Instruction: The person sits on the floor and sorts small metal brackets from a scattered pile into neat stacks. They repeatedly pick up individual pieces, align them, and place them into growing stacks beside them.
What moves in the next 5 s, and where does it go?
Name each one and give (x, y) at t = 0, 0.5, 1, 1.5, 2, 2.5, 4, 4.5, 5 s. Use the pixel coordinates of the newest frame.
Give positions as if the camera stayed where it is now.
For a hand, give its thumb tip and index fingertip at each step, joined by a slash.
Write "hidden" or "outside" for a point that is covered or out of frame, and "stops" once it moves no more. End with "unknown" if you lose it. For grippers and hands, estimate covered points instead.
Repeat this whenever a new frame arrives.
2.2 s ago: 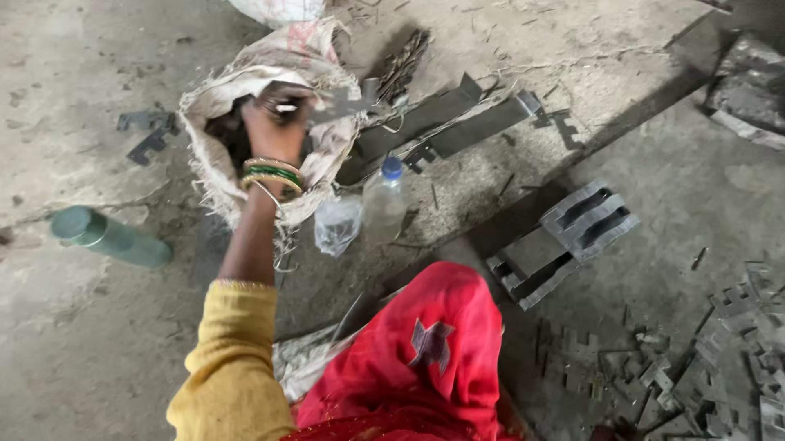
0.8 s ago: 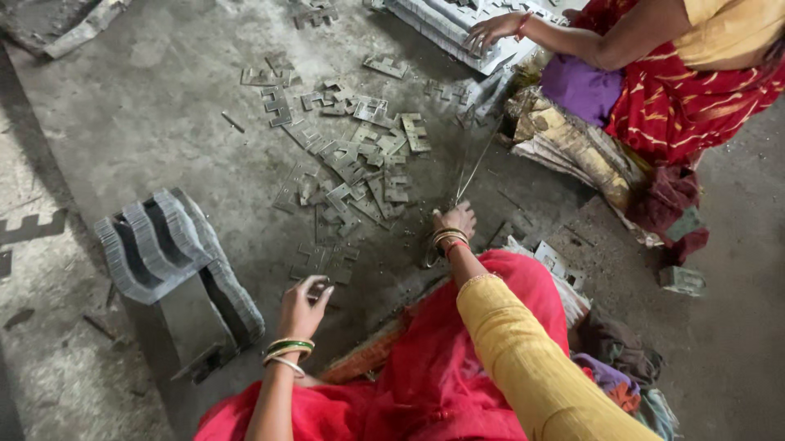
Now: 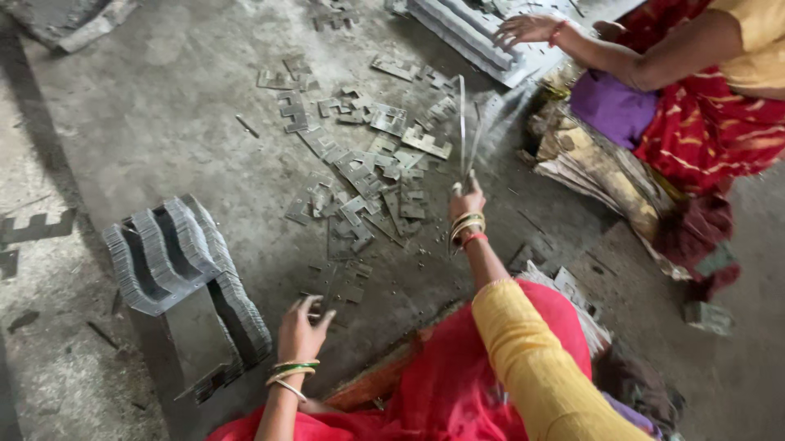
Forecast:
bent wire loop tool: (467, 147) (406, 133) (408, 82) (405, 43) (396, 57) (374, 68) (372, 102) (370, 146) (432, 146)
left hand: (333, 312)/(322, 298) (332, 339)/(307, 295) (334, 344)/(307, 298) (336, 377)/(308, 327) (333, 357)/(306, 310) (335, 350)/(310, 307) (340, 320)/(319, 296) (344, 318)/(325, 297) (345, 316)/(328, 300)
right hand: (456, 186)/(471, 171) (419, 175)/(425, 165) (412, 136)/(421, 123) (395, 51)/(412, 50) (403, 90)/(413, 78) (386, 90)/(389, 85) (403, 149)/(413, 133) (419, 188)/(419, 172) (441, 165)/(443, 146)

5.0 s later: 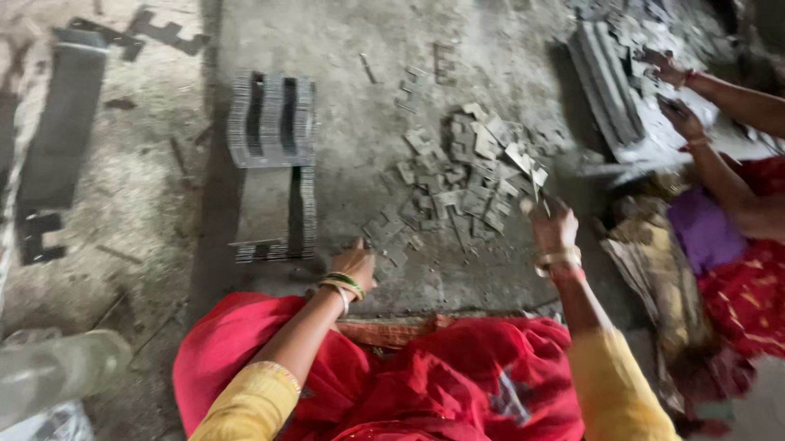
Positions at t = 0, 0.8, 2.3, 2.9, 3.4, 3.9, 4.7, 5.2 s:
bent wire loop tool: (534, 184) (551, 247) (577, 192) (511, 230) (602, 196) (608, 209) stops
pile of loose E-shaped metal brackets: (464, 178) (488, 181) (460, 190) (459, 206) (484, 216) stops
grey E-shaped metal bracket: hidden hidden hidden hidden (405, 189) (405, 189) (382, 202) (406, 279)
shiny E-shaped metal bracket: hidden hidden hidden hidden (517, 227) (517, 227) (459, 232) (444, 247)
left hand: (374, 285)/(364, 263) (379, 278)/(374, 267) (395, 277)/(387, 240) (393, 277)/(384, 241) (392, 261)/(384, 232) (402, 198)/(404, 176) (391, 218)/(389, 222) (403, 244)/(416, 265)
right hand: (535, 204)/(544, 189) (566, 293)/(574, 271) (544, 222)/(564, 217) (518, 311)/(528, 281) (581, 252)/(600, 236) (525, 246)/(533, 219) (473, 246)/(472, 234) (457, 262)/(452, 254)

